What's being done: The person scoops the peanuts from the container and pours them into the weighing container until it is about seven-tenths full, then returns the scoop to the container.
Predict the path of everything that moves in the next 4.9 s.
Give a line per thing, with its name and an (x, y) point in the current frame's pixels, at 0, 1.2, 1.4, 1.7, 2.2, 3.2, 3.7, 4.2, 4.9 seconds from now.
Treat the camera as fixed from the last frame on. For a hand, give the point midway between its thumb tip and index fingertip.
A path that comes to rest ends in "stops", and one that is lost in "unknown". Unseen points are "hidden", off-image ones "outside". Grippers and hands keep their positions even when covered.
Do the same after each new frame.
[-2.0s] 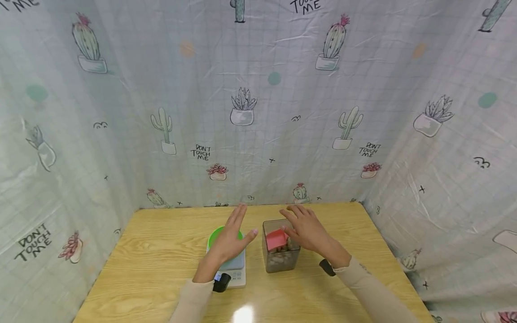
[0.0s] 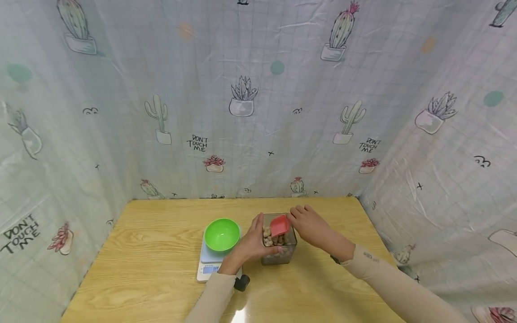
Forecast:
right hand: (291, 221) (283, 225) (283, 224) (285, 229) (281, 231) (284, 229) (289, 229) (294, 229) (294, 219)

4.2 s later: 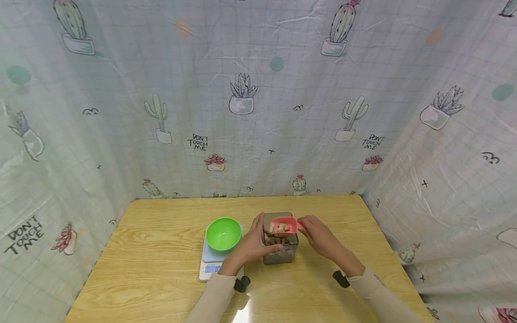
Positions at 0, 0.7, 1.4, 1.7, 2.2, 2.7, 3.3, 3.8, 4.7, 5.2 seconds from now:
red plastic scoop: (284, 226) (284, 215) (269, 209) (258, 210) (242, 216) (238, 221) (238, 223) (236, 225) (240, 215) (260, 211)
left hand: (272, 229) (270, 224) (242, 217) (230, 220) (216, 227) (214, 233) (216, 235) (216, 235) (212, 226) (223, 221)
right hand: (296, 228) (295, 218) (279, 210) (269, 211) (253, 216) (247, 221) (247, 222) (243, 221) (250, 213) (271, 212)

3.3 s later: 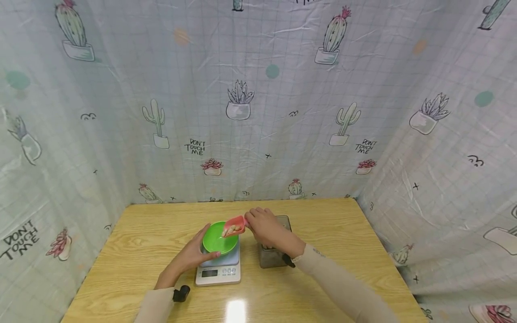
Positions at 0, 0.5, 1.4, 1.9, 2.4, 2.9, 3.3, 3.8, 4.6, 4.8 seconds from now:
red plastic scoop: (235, 226) (233, 229) (238, 219) (257, 215) (273, 220) (278, 224) (280, 228) (278, 232) (273, 236) (273, 236)
left hand: (213, 239) (213, 239) (210, 230) (220, 225) (244, 225) (264, 231) stops
right hand: (245, 226) (240, 225) (247, 216) (268, 215) (284, 219) (286, 220) (285, 225) (283, 229) (277, 234) (278, 236)

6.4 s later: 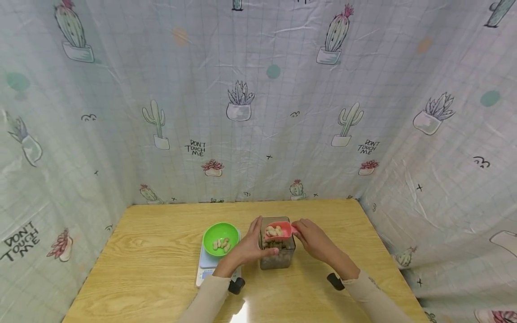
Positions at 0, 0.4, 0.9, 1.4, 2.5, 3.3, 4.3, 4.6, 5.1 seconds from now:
red plastic scoop: (280, 231) (283, 225) (282, 219) (277, 211) (241, 217) (235, 225) (230, 231) (230, 229) (233, 222)
left hand: (268, 233) (268, 228) (260, 223) (244, 219) (211, 229) (215, 239) (215, 240) (215, 240) (212, 234)
right hand: (290, 232) (293, 227) (293, 221) (287, 213) (252, 217) (244, 226) (238, 226) (239, 224) (243, 221)

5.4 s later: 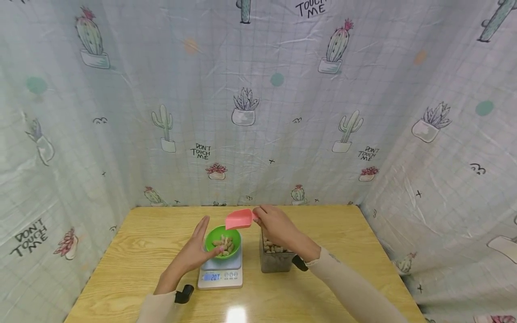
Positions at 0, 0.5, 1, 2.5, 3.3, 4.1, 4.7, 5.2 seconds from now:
red plastic scoop: (240, 219) (259, 214) (276, 214) (280, 229) (281, 232) (278, 236) (278, 241) (277, 241)
left hand: (213, 233) (221, 228) (234, 227) (270, 236) stops
right hand: (251, 218) (270, 216) (288, 217) (287, 226) (284, 228) (282, 231) (282, 237) (284, 238)

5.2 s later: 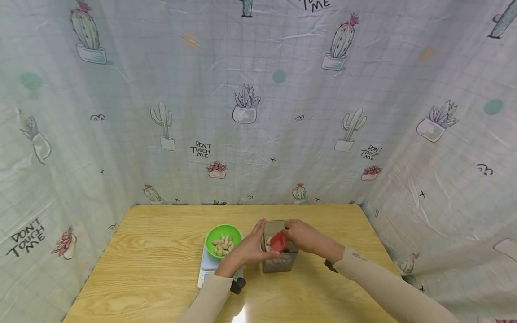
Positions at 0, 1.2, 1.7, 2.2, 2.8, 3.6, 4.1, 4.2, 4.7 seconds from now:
red plastic scoop: (278, 241) (276, 243) (275, 242) (277, 241) (275, 241) (278, 238) (281, 236) (282, 234) (283, 222)
right hand: (285, 238) (281, 243) (282, 243) (286, 239) (284, 240) (287, 239) (290, 238) (291, 236) (293, 225)

